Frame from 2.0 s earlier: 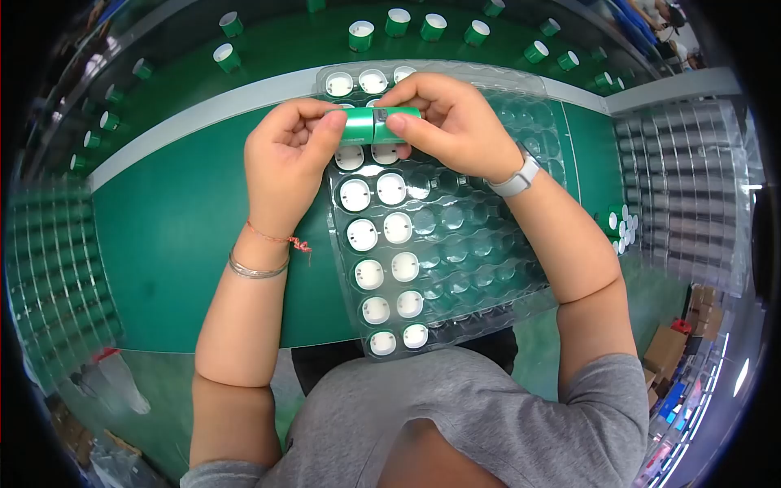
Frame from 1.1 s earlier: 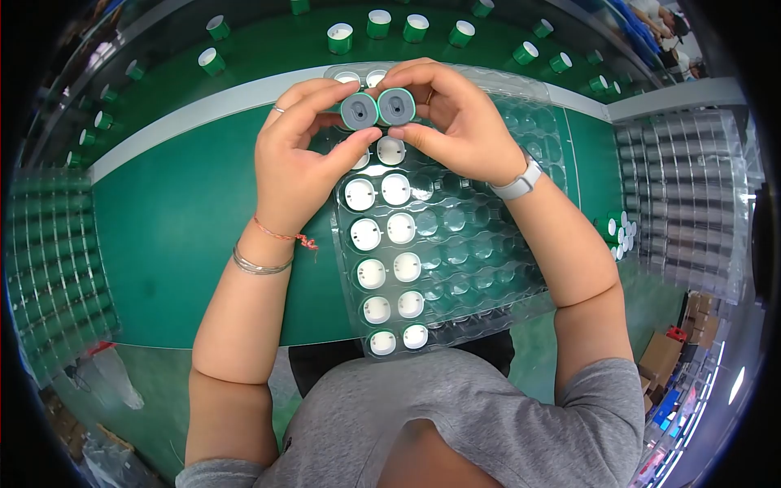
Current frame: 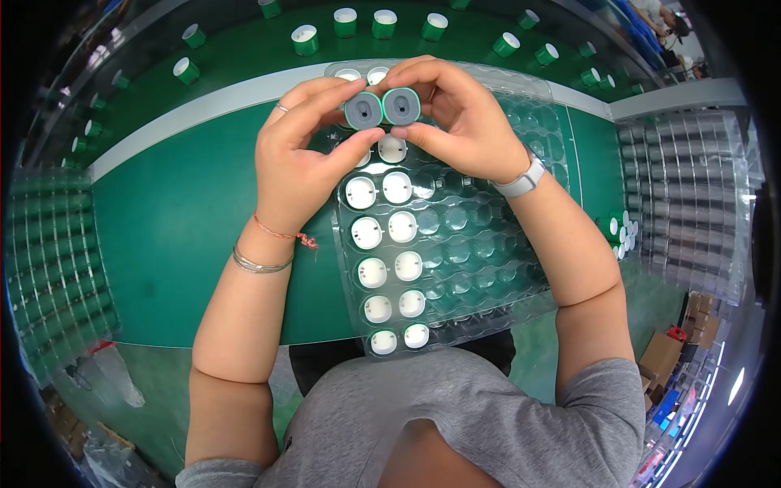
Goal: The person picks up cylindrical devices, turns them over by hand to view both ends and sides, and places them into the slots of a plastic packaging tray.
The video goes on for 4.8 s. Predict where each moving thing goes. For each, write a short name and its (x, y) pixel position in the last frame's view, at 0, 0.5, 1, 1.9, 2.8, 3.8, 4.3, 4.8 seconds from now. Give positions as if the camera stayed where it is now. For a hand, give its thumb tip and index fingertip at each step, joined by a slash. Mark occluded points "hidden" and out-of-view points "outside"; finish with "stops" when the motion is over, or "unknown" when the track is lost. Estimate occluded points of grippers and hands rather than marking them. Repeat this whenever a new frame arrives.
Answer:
green cylindrical device: (364, 111) (364, 94) (367, 95) (388, 110) (372, 124) (484, 139) (412, 143) (419, 146)
green cylindrical device: (402, 106) (439, 81) (449, 86) (446, 92) hidden (408, 109) stops
left hand: (376, 135)/(365, 83) (382, 117)/(365, 69) (383, 116)/(369, 71) (398, 132)/(392, 85) (360, 150)/(353, 102) (360, 139)/(365, 111) stops
right hand: (404, 129)/(389, 87) (427, 104)/(423, 63) (417, 112)/(420, 77) (443, 109)/(421, 81) (388, 143)/(369, 100) (480, 156)/(485, 126) (401, 153)/(421, 129) (401, 103)/(437, 58)

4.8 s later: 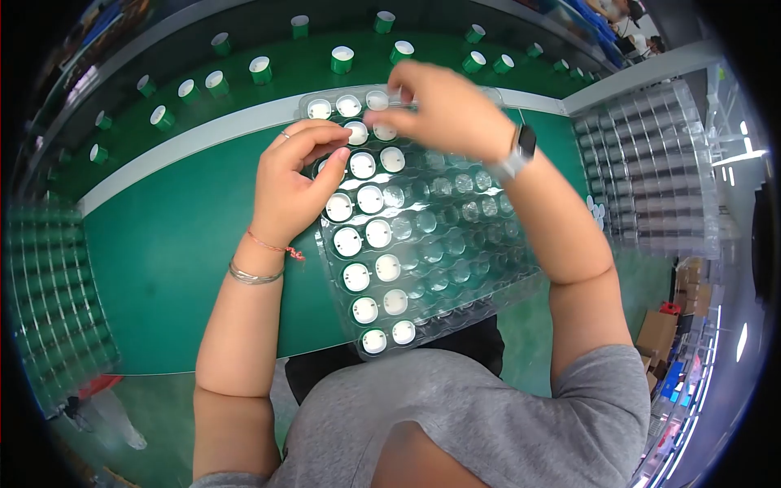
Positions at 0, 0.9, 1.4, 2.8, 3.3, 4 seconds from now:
green cylindrical device: (384, 21) (351, 24) (369, 95) (393, 123) (380, 147) (383, 117)
green cylindrical device: (402, 51) (359, 56) (349, 151) (356, 130) (350, 156) (324, 139)
left hand: (343, 154)/(346, 133) (327, 142)/(316, 118) (352, 173)/(341, 131) (354, 154)/(344, 115) (336, 147)/(328, 132) (315, 139)/(307, 112)
right hand: (376, 124)/(403, 83) (347, 30)/(360, 19) (362, 100)/(363, 84) (392, 138)/(382, 101) (376, 128)/(370, 134) (380, 128)/(367, 111)

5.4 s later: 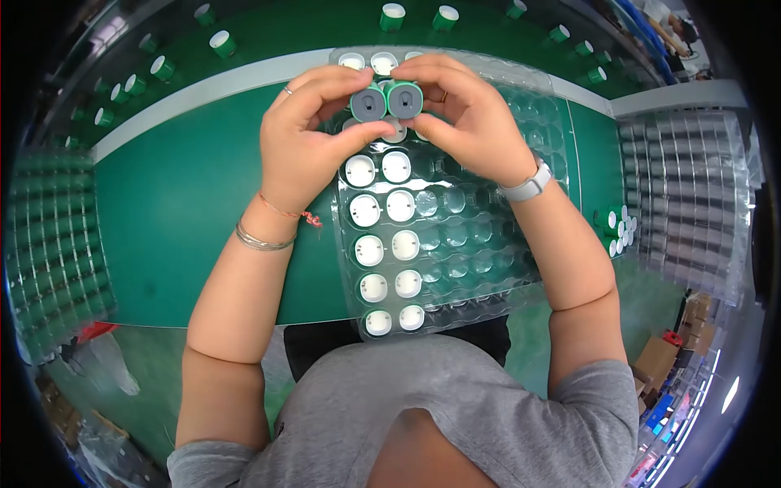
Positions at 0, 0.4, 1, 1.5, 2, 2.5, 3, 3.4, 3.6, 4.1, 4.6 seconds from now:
green cylindrical device: (405, 100) (404, 100) (410, 94) (455, 149) (436, 163) stops
green cylindrical device: (369, 105) (368, 104) (368, 105) (369, 108) (381, 115) (391, 123) (395, 129) (386, 112) (380, 110) (443, 144) (439, 201)
left hand: (389, 132)/(371, 79) (387, 130)/(371, 80) (387, 130)/(371, 80) (389, 132)/(373, 83) (397, 140)/(382, 81) (404, 147)/(371, 79) (408, 155)/(373, 91) (398, 141)/(366, 68) (397, 138)/(367, 68) (402, 145)/(353, 46) (381, 117)/(328, 39)
right hand: (415, 120)/(393, 78) (414, 122)/(393, 79) (417, 118)/(400, 73) (463, 169)/(459, 129) (418, 115)/(427, 87) (388, 112)/(392, 106) (406, 95)/(402, 102) (400, 108)/(389, 81) (402, 109)/(388, 83) (442, 161)/(446, 128) (438, 139)/(452, 105)

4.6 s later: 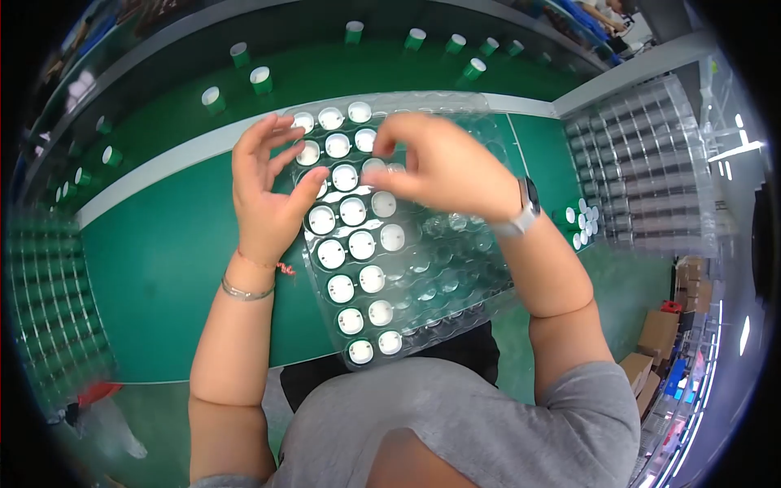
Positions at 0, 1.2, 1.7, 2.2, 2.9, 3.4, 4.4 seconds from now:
green cylindrical device: (415, 39) (329, 107) (375, 140) (359, 123) (358, 123) (364, 127) (348, 126)
green cylindrical device: (354, 33) (307, 75) (321, 137) (322, 135) (321, 135) (327, 139) (311, 143)
left hand: (327, 173)/(273, 111) (305, 147)/(247, 102) (321, 161)/(312, 123) (318, 158)/(311, 121) (318, 156)/(313, 121) (325, 162)/(316, 123) (318, 161)/(298, 114)
right hand: (378, 183)/(387, 150) (320, 86)/(311, 66) (377, 122)/(356, 107) (366, 136)/(350, 109) (365, 144)/(349, 107) (370, 144)/(355, 112) (358, 135)/(340, 115)

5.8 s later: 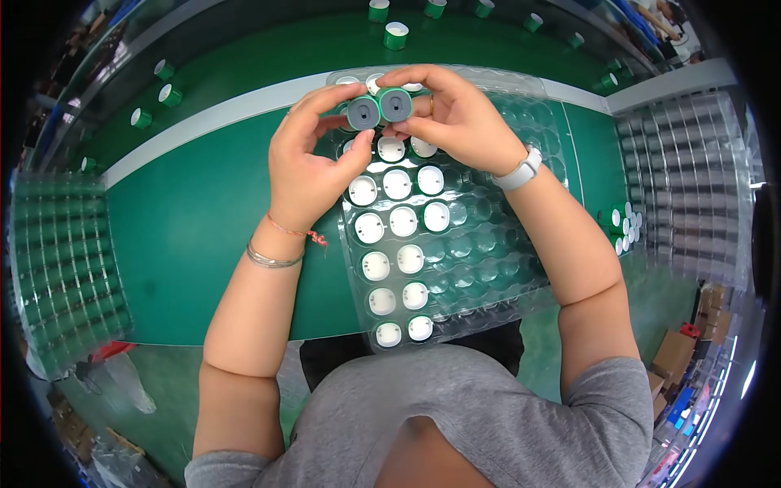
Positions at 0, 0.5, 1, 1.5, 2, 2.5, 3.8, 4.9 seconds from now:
green cylindrical device: (394, 105) (457, 161) (454, 259) stops
green cylindrical device: (362, 113) (362, 102) (388, 127) (461, 228) (453, 282) stops
green cylindrical device: hidden hidden hidden hidden hidden hidden outside (388, 121)
left hand: (368, 134)/(356, 84) (358, 122)/(335, 77) (384, 158)/(372, 98) (416, 207)/(408, 120) (359, 133)/(347, 90) (346, 121)/(335, 85) (351, 107)/(345, 79) (387, 145)/(385, 103)
right hand: (404, 127)/(387, 88) (466, 185)/(447, 146) (433, 264)/(449, 202) (478, 257)/(476, 229) (468, 308)/(458, 278) (505, 345)/(512, 307) (444, 13)/outside (415, 147)/(406, 97)

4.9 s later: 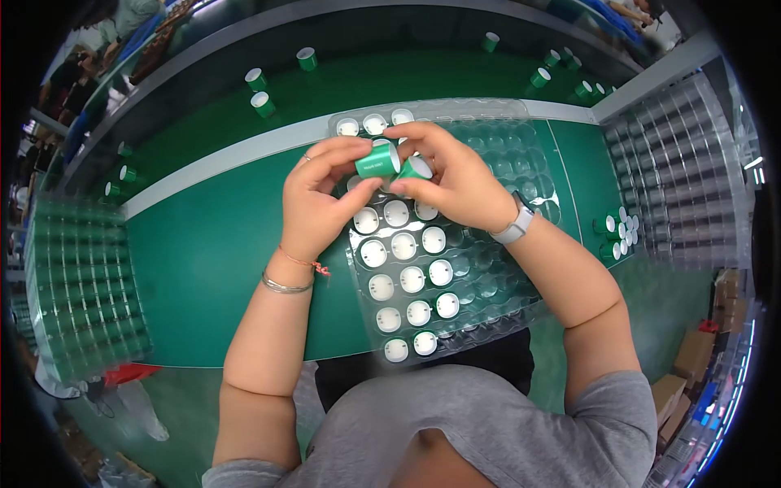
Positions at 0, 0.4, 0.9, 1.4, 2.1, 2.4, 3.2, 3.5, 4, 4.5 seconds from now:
green cylindrical device: (378, 161) (374, 157) (377, 163) (375, 162) (371, 168) (361, 156) (371, 163) (373, 164) (368, 160) (362, 159)
green cylindrical device: (414, 172) (419, 143) (413, 155) (412, 154) (404, 165) (396, 163) (401, 153) (403, 157) (412, 156) (422, 158)
left hand: (376, 184)/(370, 146) (372, 176)/(366, 136) (373, 178)/(367, 137) (372, 177)/(367, 135) (360, 160)/(356, 146) (349, 148)/(352, 136) (381, 180)/(371, 139) (384, 183)/(374, 139) (379, 178)/(369, 137) (375, 173)/(364, 135)
right hand: (400, 184)/(388, 139) (416, 161)/(413, 136) (411, 177)/(404, 138) (411, 178)/(402, 140) (401, 166)/(395, 149) (397, 168)/(394, 153) (400, 178)/(394, 136) (400, 180)/(399, 140) (402, 178)/(402, 136) (417, 176)/(408, 144)

